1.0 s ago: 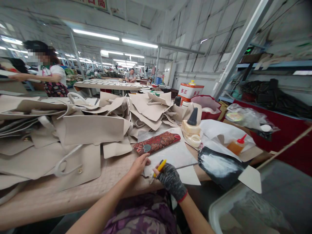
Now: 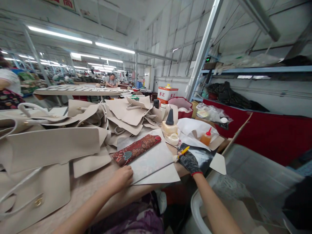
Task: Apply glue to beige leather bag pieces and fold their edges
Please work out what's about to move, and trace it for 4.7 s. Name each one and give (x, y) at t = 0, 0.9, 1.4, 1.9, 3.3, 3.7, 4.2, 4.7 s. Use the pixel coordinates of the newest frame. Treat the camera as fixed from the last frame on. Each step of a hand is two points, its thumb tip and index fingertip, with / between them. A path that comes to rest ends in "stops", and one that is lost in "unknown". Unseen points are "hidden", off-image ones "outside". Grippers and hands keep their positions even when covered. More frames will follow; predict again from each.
yellow-handled glue brush: (181, 153) (166, 161) (161, 163) (135, 179) (179, 154) (173, 160) (139, 178) (155, 166)
red brocade piece with white backing: (150, 163) (140, 147) (140, 148) (138, 149) hidden hidden hidden hidden
red brocade piece with white backing: hidden (143, 165) (143, 165) (143, 165) (141, 147) (138, 150) stops
left hand: (130, 177)/(130, 180) (121, 154)/(122, 153) (125, 159)/(128, 155) (130, 168)/(133, 165) (121, 153)/(122, 152) (132, 172)/(136, 172) (129, 168)/(133, 165) (129, 181)/(132, 179)
right hand: (181, 152)/(182, 153) (160, 161)/(163, 165) (152, 165)/(152, 165) (134, 177)/(135, 177) (172, 154)/(172, 156) (171, 157)/(171, 160) (134, 178)/(135, 178) (153, 163)/(154, 165)

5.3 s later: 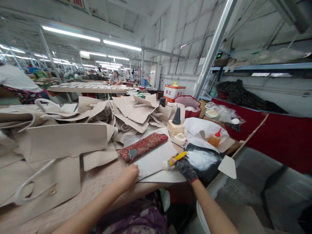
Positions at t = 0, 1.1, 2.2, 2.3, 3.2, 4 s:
yellow-handled glue brush: (175, 159) (206, 159) (164, 166) (160, 167) (141, 177) (182, 155)
red brocade piece with white backing: (156, 161) (148, 149) (147, 144) (143, 147) stops
left hand: (134, 175)/(136, 178) (123, 150)/(125, 148) (130, 152)/(132, 147) (136, 163)/(139, 160) (133, 163)/(136, 160) (134, 174)/(135, 178)
right hand: (171, 159)/(171, 161) (202, 155)/(204, 159) unknown

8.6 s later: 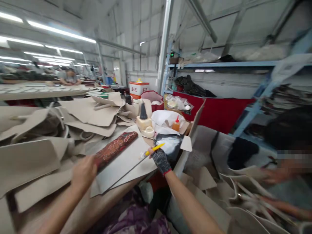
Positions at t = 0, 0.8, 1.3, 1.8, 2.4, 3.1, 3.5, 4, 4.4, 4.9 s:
yellow-handled glue brush: (152, 150) (161, 148) (210, 193) (121, 179) (126, 169) (157, 143) (155, 146) (175, 144) (154, 146) (146, 149)
red brocade piece with white backing: (123, 165) (123, 165) (123, 165) (123, 165) (123, 165) (123, 165) (125, 160) (111, 151) (108, 154) (108, 154)
right hand: (147, 149)/(146, 153) (159, 144)/(160, 146) (214, 184)/(212, 194) (112, 180)/(115, 179) (125, 167)/(126, 167) (153, 142)/(154, 144) (154, 144)/(154, 145) (170, 144)/(171, 147) (149, 147)/(149, 149) (143, 149)/(144, 150)

